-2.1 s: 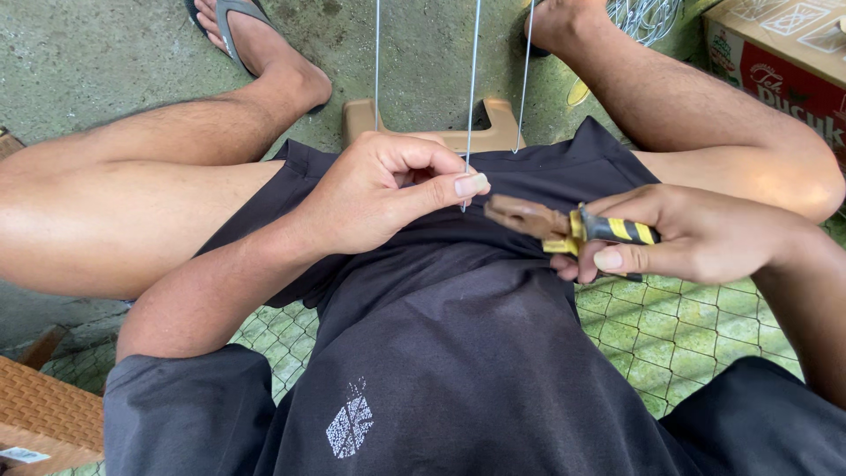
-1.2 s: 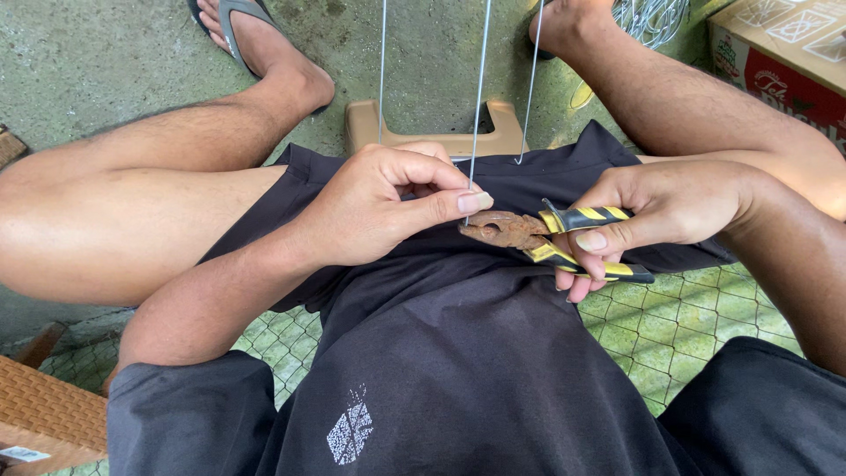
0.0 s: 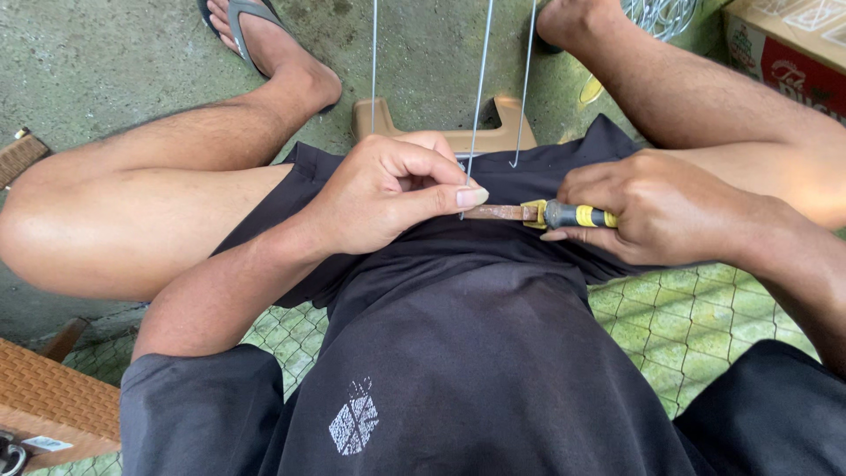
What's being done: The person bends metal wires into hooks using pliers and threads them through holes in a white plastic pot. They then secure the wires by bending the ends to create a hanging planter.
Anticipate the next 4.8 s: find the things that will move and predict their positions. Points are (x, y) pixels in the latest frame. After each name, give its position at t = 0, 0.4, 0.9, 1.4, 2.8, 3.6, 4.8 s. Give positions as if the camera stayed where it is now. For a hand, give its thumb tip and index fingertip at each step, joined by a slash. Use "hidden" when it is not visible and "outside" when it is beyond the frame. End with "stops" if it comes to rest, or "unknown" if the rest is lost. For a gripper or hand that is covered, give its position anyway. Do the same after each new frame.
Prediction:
pliers with yellow and black handles: (545, 214) (533, 187) outside outside outside stops
three-strand metal wire hanger: (481, 90) outside outside outside outside outside outside
white plastic pot: hidden outside outside outside outside outside (554, 113)
left hand: (470, 196)/(474, 197) (465, 184)/(469, 188) (468, 154)/(479, 150) (455, 155)/(459, 158) (480, 162)/(479, 170) (544, 128)/(535, 141) (512, 147)/(518, 143)
right hand: (562, 244)/(558, 222) (558, 231)/(562, 204) outside outside outside outside (585, 110)/(556, 84)

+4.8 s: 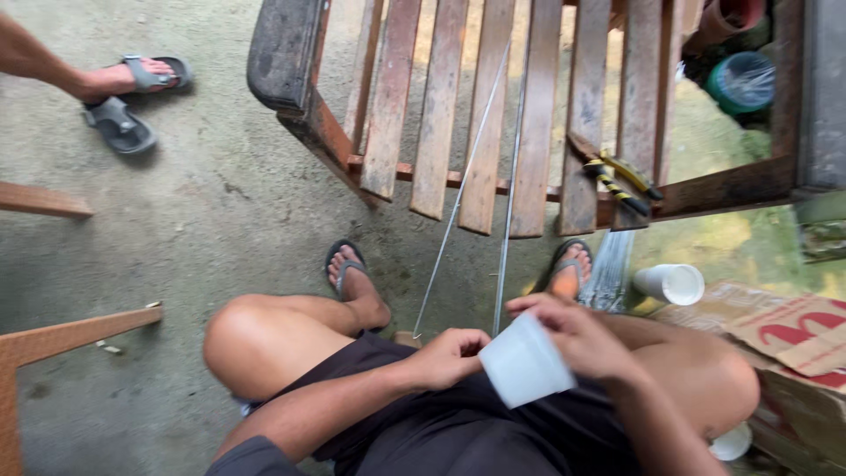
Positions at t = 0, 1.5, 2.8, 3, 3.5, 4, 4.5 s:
three-strand metal wire hanger: (509, 178) (505, 204) (514, 220) (516, 226) (512, 271) (511, 259) (493, 342)
white plastic pot: (526, 361) (537, 349) (509, 378) (507, 385) (476, 391) (437, 355) (455, 403)
left hand: (494, 362)/(498, 361) outside (535, 420)/(564, 411) (531, 452)/(568, 419) (489, 458)/(482, 439) (449, 381)/(446, 367) (460, 404)/(457, 397)
right hand: (536, 336)/(518, 322) (537, 361)/(519, 341) (529, 357)/(518, 357) (527, 365)/(517, 364) (531, 385)/(516, 373) (537, 375)/(534, 343) (518, 395)/(513, 364)

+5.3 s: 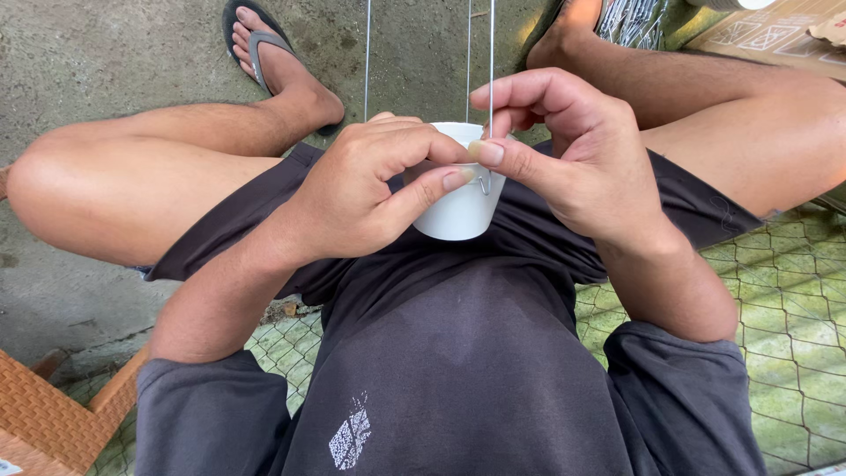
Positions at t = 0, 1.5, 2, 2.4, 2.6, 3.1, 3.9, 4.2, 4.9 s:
three-strand metal wire hanger: (469, 59) outside outside outside outside outside outside outside outside
left hand: (462, 182)/(464, 169) (467, 175)/(454, 164) (469, 168)/(459, 151) (472, 167)/(461, 154) (465, 170)/(459, 153) (461, 163)/(455, 149) (463, 150)/(466, 132) (468, 147)/(467, 137) (451, 165)/(453, 155)
right hand: (483, 151)/(483, 100) (459, 142)/(458, 114) (460, 129)/(459, 104) (459, 131)/(459, 110) (461, 138)/(462, 115) (461, 141)/(465, 138) (471, 108)/(475, 89) outside outside

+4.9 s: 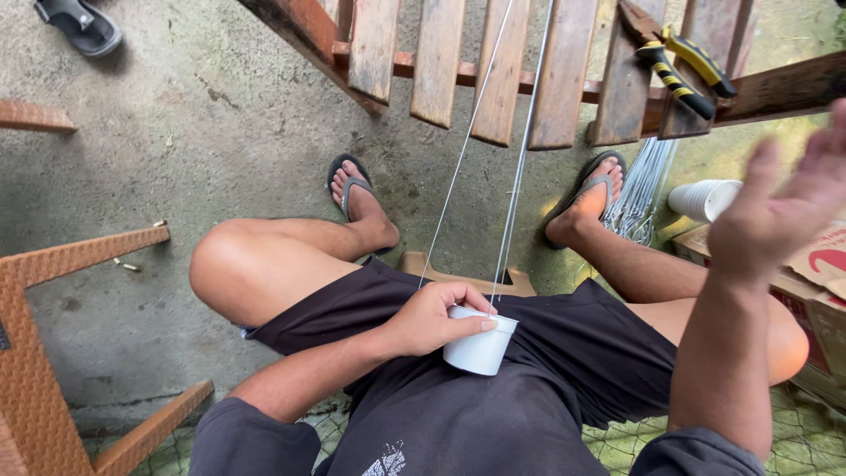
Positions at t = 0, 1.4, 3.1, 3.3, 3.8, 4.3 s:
pliers with yellow and black handles: (671, 58) (696, 217) (697, 75) (709, 75) (709, 75) hidden
three-strand metal wire hanger: (518, 145) (504, 231) (512, 162) (512, 152) (477, 158) (510, 165)
white plastic pot: (478, 341) (479, 348) (477, 338) (481, 333) (445, 348) (473, 303)
left hand: (488, 327)/(489, 318) (483, 352)/(476, 327) (484, 324)/(477, 317) (489, 321)/(481, 315) (442, 320)/(435, 313) (454, 271)/(448, 269)
right hand: (769, 158)/(818, 133) (645, 246)/(653, 245) (670, 108)/(707, 77) (561, 203)/(575, 183) (522, 253)/(510, 230) (552, 226)/(537, 203)

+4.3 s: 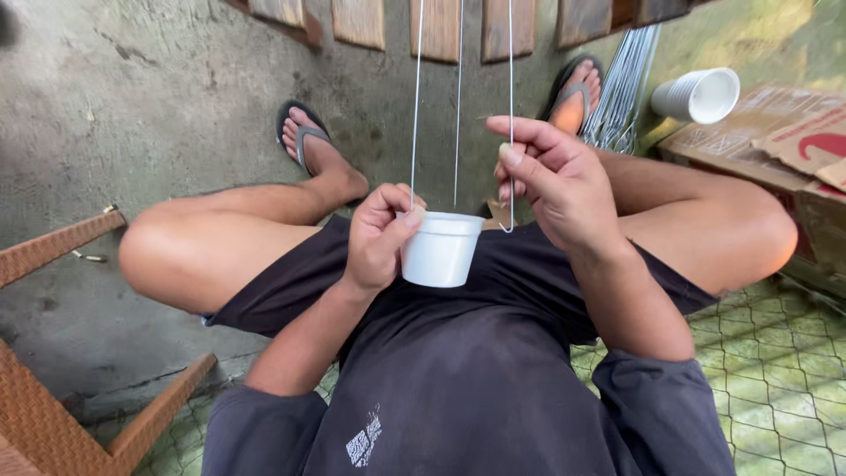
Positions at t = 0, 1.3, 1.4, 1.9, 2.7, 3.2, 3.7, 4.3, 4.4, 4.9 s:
three-strand metal wire hanger: (459, 86) (450, 106) (450, 102) (452, 92) (454, 83) (452, 82) (462, 84) (461, 88) stops
white plastic pot: (440, 249) (416, 244) (415, 243) (419, 234) (425, 231) stops
left hand: (416, 217)/(409, 216) (361, 201)/(374, 209) (362, 198)/(374, 207) (366, 190)/(376, 203) (375, 192)/(383, 198) (377, 192)/(382, 205) stops
right hand: (513, 152)/(496, 127) (469, 219)/(474, 222) (468, 219)/(473, 223) (469, 207)/(470, 214) (476, 198)/(467, 216) (472, 202)/(468, 209) (476, 207)/(459, 207) (478, 206)/(459, 205) (480, 207)/(470, 202) (481, 212)/(478, 217)

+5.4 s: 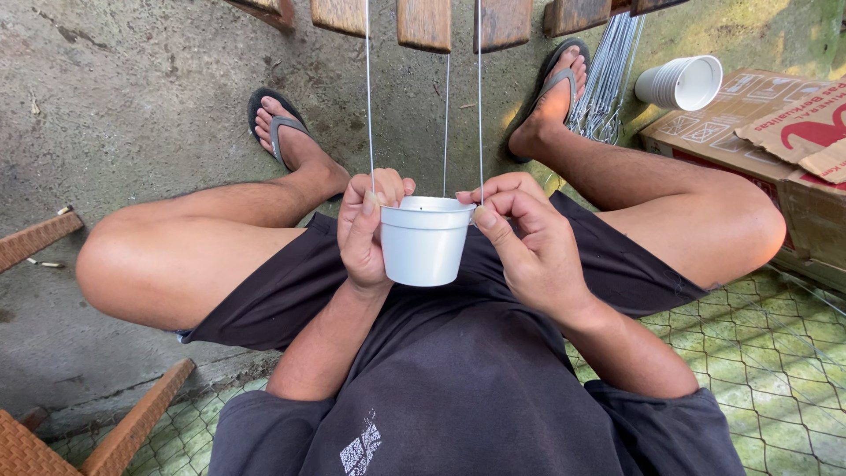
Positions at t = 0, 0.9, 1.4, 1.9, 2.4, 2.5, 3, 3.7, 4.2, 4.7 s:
three-strand metal wire hanger: (446, 82) (444, 79) (447, 84) (450, 81) (449, 79) (448, 79) (446, 78) (459, 75) stops
white plastic pot: (424, 241) (421, 241) (431, 235) (448, 228) (453, 226) (454, 227) (449, 228) (448, 223) (450, 227) (452, 230)
left hand: (373, 200)/(376, 211) (369, 195)/(377, 204) (413, 205)/(396, 171) (466, 198)/(454, 199) (466, 197)/(458, 198) (466, 197)/(458, 200) (461, 197)/(454, 200) (457, 192)/(448, 195) (456, 201)/(452, 202) (461, 206)/(456, 208)
right hand: (481, 213)/(478, 222) (473, 215)/(473, 220) (477, 212)/(477, 214) (478, 201)/(488, 208) (477, 200)/(490, 206) (477, 201)/(489, 206) (475, 202)/(487, 206) (472, 214)/(483, 200) (473, 215)/(481, 210) (476, 217)/(484, 213)

